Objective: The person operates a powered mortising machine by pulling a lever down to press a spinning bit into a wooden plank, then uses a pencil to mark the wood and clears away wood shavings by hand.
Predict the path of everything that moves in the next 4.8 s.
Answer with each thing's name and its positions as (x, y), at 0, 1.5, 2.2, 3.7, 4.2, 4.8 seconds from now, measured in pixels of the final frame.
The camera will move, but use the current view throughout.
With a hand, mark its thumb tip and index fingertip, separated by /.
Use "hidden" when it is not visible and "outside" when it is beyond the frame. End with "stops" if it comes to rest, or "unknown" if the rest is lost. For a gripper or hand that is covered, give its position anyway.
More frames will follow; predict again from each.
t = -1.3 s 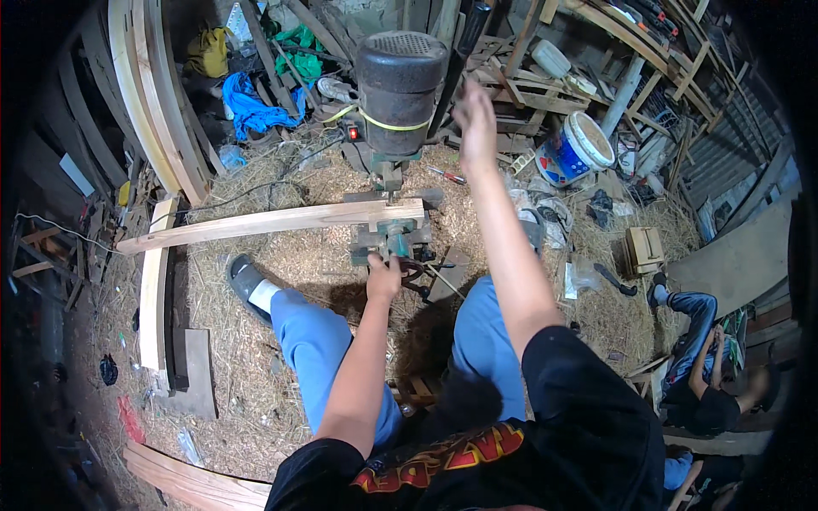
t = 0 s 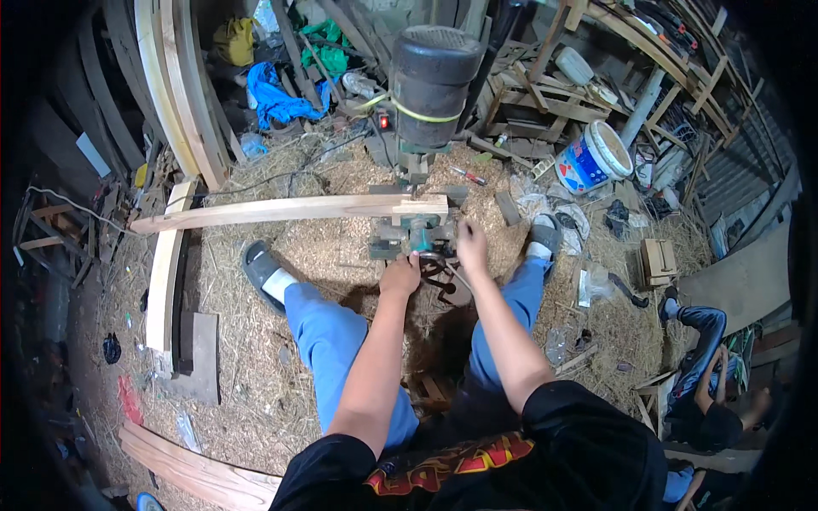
green machine lever with black grip: (492, 54) (502, 134) (484, 176) (465, 87) (465, 87) hidden
thin wooden stick: (459, 277) (459, 277) (459, 277) (459, 277) (467, 273) (434, 223)
right hand: (461, 221)/(460, 223) (516, 115)/(512, 135) (510, 219)/(502, 226) (460, 310)/(465, 305) (466, 301)/(468, 297) (454, 238)/(446, 222)

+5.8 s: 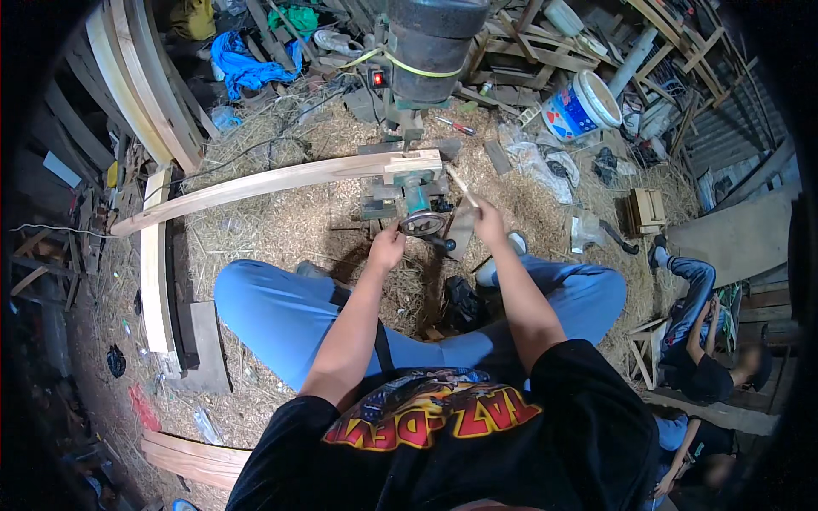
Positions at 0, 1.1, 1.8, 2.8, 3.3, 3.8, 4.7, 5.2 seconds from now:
thin wooden stick: (461, 187) (433, 162) (400, 156) (404, 167) (431, 175) (474, 209) (466, 186) (455, 152)
left hand: (404, 233)/(403, 220) (401, 242)/(396, 218) (400, 244)/(397, 226) (399, 249)/(394, 236) (404, 254)/(404, 240) (410, 253)/(410, 238) (398, 245)/(395, 228) (401, 239)/(400, 218)
right hand: (478, 209)/(472, 192) (446, 179)/(442, 165) (425, 169)/(418, 162) (428, 180)/(417, 170) (451, 193)/(444, 181) (489, 207)/(487, 191) (464, 185)/(462, 175) (462, 151)/(457, 149)

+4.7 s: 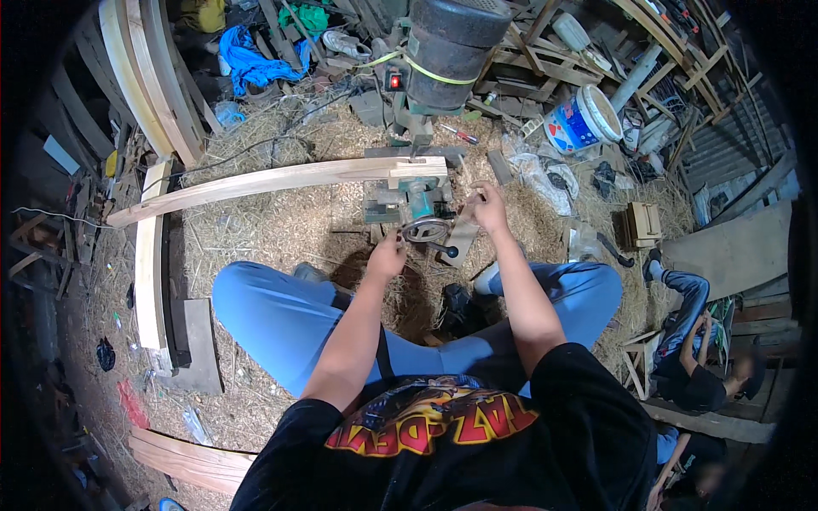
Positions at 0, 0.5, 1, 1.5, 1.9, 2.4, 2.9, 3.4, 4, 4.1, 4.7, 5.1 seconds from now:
thin wooden stick: (474, 195) (467, 161) (444, 156) (442, 153) (437, 154) (433, 153) (435, 157) (444, 163) (433, 152) (437, 152) (435, 155) (449, 163)
right hand: (471, 195)/(469, 185) (472, 160)/(467, 158) (451, 151)/(445, 152) (445, 151)/(445, 155) (439, 151)/(439, 157) (435, 151)/(438, 156) (436, 157)/(435, 159) (447, 161)/(443, 160) (437, 149)/(441, 156) (440, 149)/(446, 158) (438, 153)/(440, 156) (453, 168)/(454, 165)

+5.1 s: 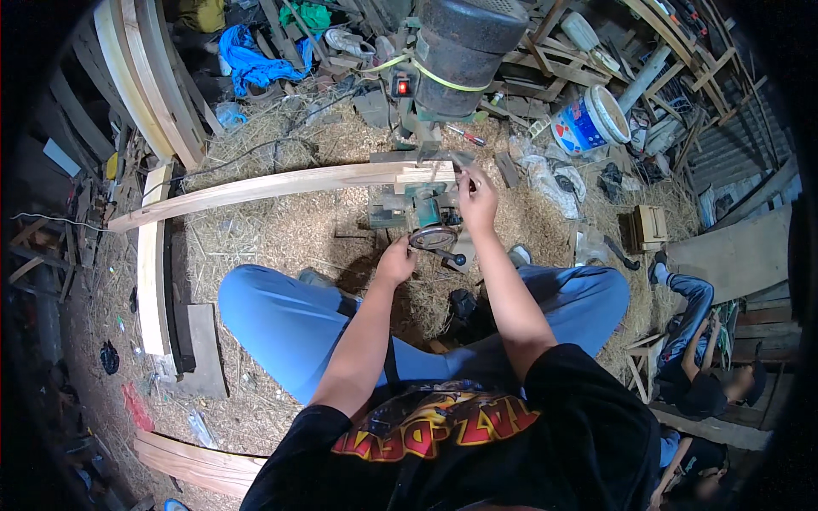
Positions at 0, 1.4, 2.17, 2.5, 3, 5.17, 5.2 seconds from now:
thin wooden stick: (460, 169) (462, 195) (466, 191) (451, 193) (427, 188) (466, 254) (466, 254)
left hand: (412, 253)/(411, 238) (410, 257)/(407, 248) (407, 259)/(405, 249) (405, 262)/(406, 246) (404, 264)/(406, 248) (486, 59)/(496, 25) (488, 65)/(501, 28)
right hand: (464, 174)/(465, 171) (468, 211)/(467, 193) (468, 210)/(467, 192) (461, 211)/(457, 194) (443, 201)/(434, 187) outside outside

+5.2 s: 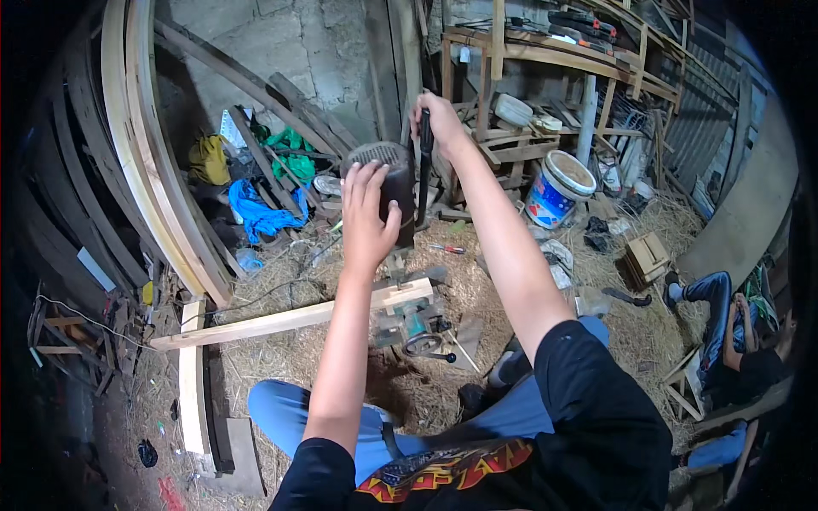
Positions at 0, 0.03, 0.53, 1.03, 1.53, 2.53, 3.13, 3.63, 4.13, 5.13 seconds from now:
green machine lever with black grip: (424, 160) (427, 158) (427, 180) (446, 221) (447, 252) (448, 264) (448, 268) (449, 266) (453, 271) (451, 295)
left hand: (389, 201)/(385, 173) (391, 205)/(388, 175) (424, 349)/(414, 333) (421, 349)/(412, 333) (423, 346)/(415, 335) (422, 339)/(411, 343) stops
right hand: (420, 96)/(415, 115) (423, 94)/(419, 113) (422, 114)/(428, 141) (448, 215)/(455, 235) (461, 261)/(467, 273) (464, 282)/(458, 284) (451, 282)/(468, 290) (456, 279)/(469, 286) (461, 290)/(479, 305) (453, 315)/(462, 326)

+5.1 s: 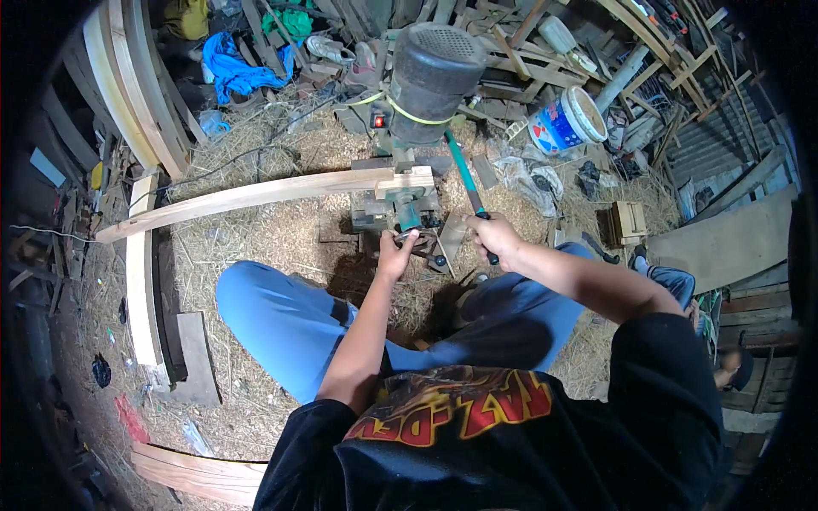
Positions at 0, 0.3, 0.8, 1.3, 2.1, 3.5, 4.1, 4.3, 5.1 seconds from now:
green machine lever with black grip: (473, 197) (478, 194) (521, 172) (532, 70) (490, 61) stops
thin wooden stick: (445, 255) (445, 255) (445, 255) (445, 255) (437, 237) (428, 199) (402, 184) (467, 197) (463, 213)
left hand: (416, 233)/(397, 238) (413, 230)/(399, 233) (408, 228)/(398, 235) (396, 225)/(388, 228) (401, 228)/(389, 218) (385, 227)/(375, 228) (390, 230)/(374, 235) (398, 227)/(380, 231) (388, 232)/(386, 238)
right hand: (465, 218)/(473, 233) (489, 216)/(466, 203) (556, 181)/(507, 198) outside/(495, 13) (438, 241)/(439, 241) (439, 215)/(433, 198) (419, 202)/(405, 186) (465, 216)/(463, 198) (460, 232)/(461, 217)

